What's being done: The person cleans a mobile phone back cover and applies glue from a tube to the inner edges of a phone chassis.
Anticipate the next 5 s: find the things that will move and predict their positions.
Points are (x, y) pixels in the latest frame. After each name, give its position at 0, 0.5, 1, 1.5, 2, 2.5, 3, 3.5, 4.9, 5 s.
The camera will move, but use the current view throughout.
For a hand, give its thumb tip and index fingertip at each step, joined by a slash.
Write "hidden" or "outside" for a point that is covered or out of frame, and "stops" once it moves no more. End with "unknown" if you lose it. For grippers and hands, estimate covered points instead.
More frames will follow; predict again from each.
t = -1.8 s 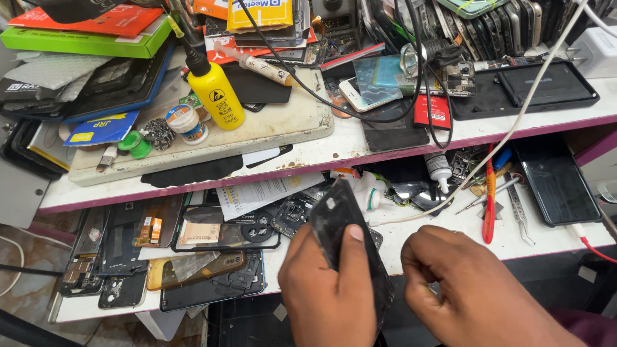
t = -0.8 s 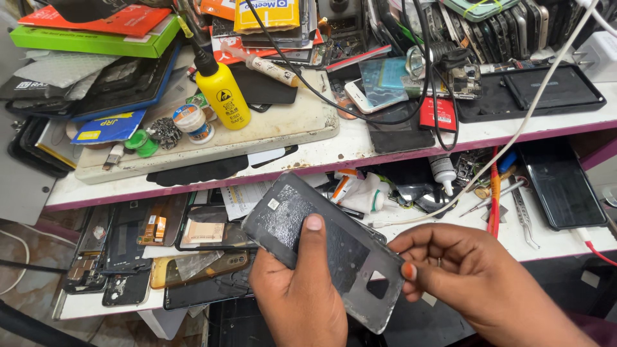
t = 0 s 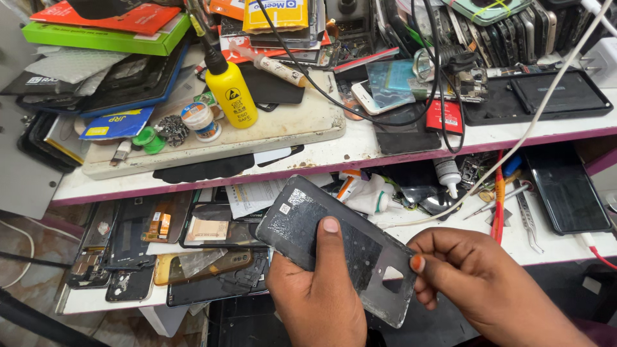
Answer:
black phone back cover: (339, 251) (348, 237) (350, 230) (355, 233) (362, 226) (365, 224) (354, 226) (356, 237) stops
left hand: (326, 220)/(333, 216) (392, 240)/(383, 223) (404, 246)/(394, 222) (398, 253)/(398, 243) (391, 264)/(384, 259) (389, 264)/(386, 269) (393, 254)/(400, 241) (396, 259)/(402, 253) (401, 256)/(409, 259) (402, 258)/(409, 257)
right hand: (413, 263)/(410, 265) (423, 245)/(421, 262) (424, 257)/(417, 252) (419, 271)/(427, 268) (408, 277)/(424, 279) (456, 234)/(470, 249) (425, 277)/(404, 255) (412, 258)/(409, 235) (418, 262)/(416, 270) (420, 264)/(421, 273)

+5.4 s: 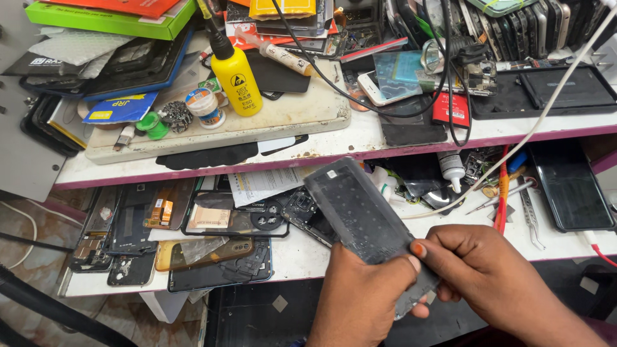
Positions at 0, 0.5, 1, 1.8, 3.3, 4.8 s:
left hand: (413, 260)/(417, 245) (408, 254)/(401, 222) (402, 258)/(402, 254) (401, 262)/(401, 237) (407, 265)/(404, 244) (405, 265)/(403, 259)
right hand: (420, 250)/(427, 268) (425, 261)/(420, 256) (418, 271)/(426, 260) (437, 255)/(439, 249) (478, 218)/(465, 215) (420, 274)/(424, 261)

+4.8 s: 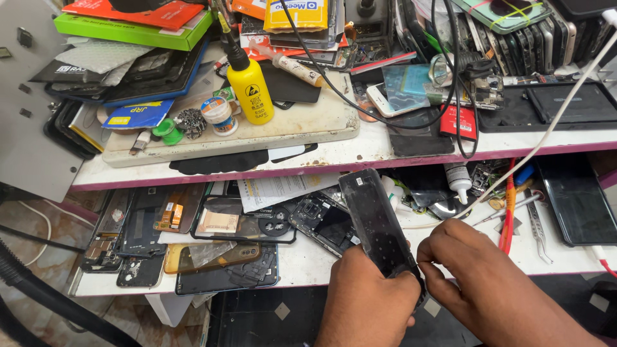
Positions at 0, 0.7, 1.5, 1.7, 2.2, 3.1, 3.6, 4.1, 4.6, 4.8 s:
black phone back cover: (382, 235) (384, 234) (386, 234) (384, 234) (381, 234) (378, 231) (373, 227) (368, 226) stops
left hand: (412, 270)/(410, 264) (410, 276)/(411, 283) (410, 275)/(412, 281) (409, 277)/(411, 280) (406, 275)/(409, 278) (405, 270)/(407, 272) (400, 267)/(400, 272) (399, 263)/(399, 269) (395, 262)/(395, 270) (394, 263)/(397, 264)
right hand: (426, 280)/(431, 267) (437, 268)/(440, 254) (449, 254)/(456, 239) (453, 248)/(461, 237) (449, 257)/(455, 248) (428, 267)/(427, 258) (432, 287)/(421, 280) (454, 308)/(424, 281) (444, 308)/(422, 280) (455, 263)/(427, 249)

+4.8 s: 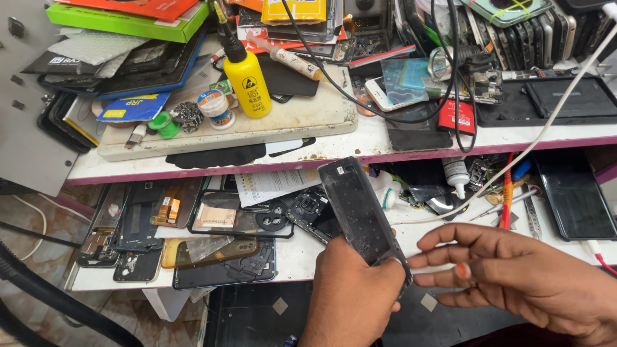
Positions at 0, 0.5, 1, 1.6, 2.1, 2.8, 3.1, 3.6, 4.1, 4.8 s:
black phone back cover: (364, 222) (363, 223) (376, 229) (389, 237) (386, 234) (389, 231) (390, 230) (389, 233) (390, 230) (402, 243)
left hand: (393, 260)/(397, 262) (392, 258)/(395, 260) (411, 265)/(405, 253) (424, 272)/(419, 243) (421, 267)/(417, 257) (418, 268)/(412, 264) (417, 270)/(409, 264) (412, 275)/(407, 265) (428, 268)/(425, 249) (440, 282)/(441, 266)
right hand: (454, 261)/(426, 247) (444, 284)/(426, 260) (424, 261)/(413, 232) (427, 248)/(426, 216) (420, 260)/(419, 255) (422, 259)/(431, 256) (421, 260)/(431, 252) (451, 235)/(455, 235) (440, 268)/(425, 251) (430, 241)/(432, 265)

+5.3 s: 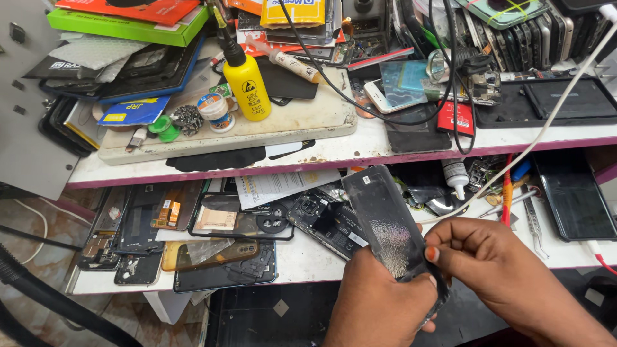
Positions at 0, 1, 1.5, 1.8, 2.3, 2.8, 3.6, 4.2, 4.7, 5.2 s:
black phone back cover: (393, 235) (398, 236) (407, 243) (399, 237) (404, 236) (370, 218) (358, 261) (358, 258) (373, 282) (385, 278)
left hand: (432, 274)/(435, 259) (435, 279)/(435, 264) (445, 287)/(443, 267) (440, 276)/(440, 259) (443, 277)/(442, 265) (422, 247)/(413, 209) (404, 244)/(392, 212) (425, 251)/(418, 230) (439, 265)/(443, 266) (437, 262)/(434, 246)
right hand: (429, 255)/(427, 255) (433, 254)/(431, 250) (438, 244)/(438, 255) (455, 232)/(446, 229) (434, 246)/(439, 241) (462, 275)/(464, 273) (433, 246)/(425, 247) (442, 243)/(433, 240) (450, 237)/(437, 241) (448, 243)/(452, 252)

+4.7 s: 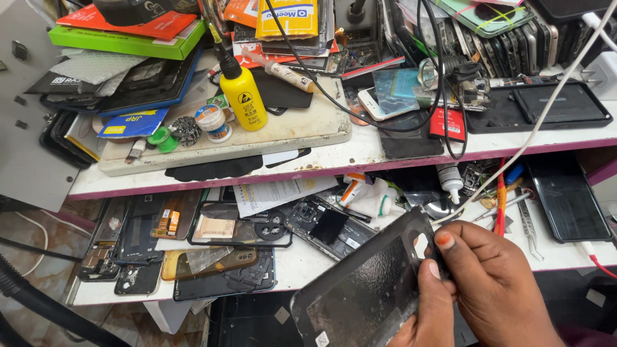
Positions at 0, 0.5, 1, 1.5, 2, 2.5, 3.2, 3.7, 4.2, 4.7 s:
black phone back cover: (371, 289) (382, 284) (372, 278) (462, 292) (373, 273) (339, 260) (361, 272) (367, 266) (403, 280) (369, 265)
left hand: (435, 271)/(439, 271) (432, 267)/(429, 251) (425, 268)/(421, 248) (450, 280)/(439, 239) (421, 261)/(413, 248) (396, 249)/(389, 240) (425, 264)/(409, 241) (425, 259)/(412, 242) (431, 274)/(421, 251) (425, 263)/(408, 239)
right hand: (445, 243)/(433, 247) (443, 248)/(447, 257) (444, 254)/(436, 259) (453, 264)/(465, 263) (449, 262)/(450, 259) (473, 264)/(474, 272) (442, 247)/(440, 257) (447, 248)/(441, 248) (447, 259)/(453, 260) (478, 240)/(481, 253)

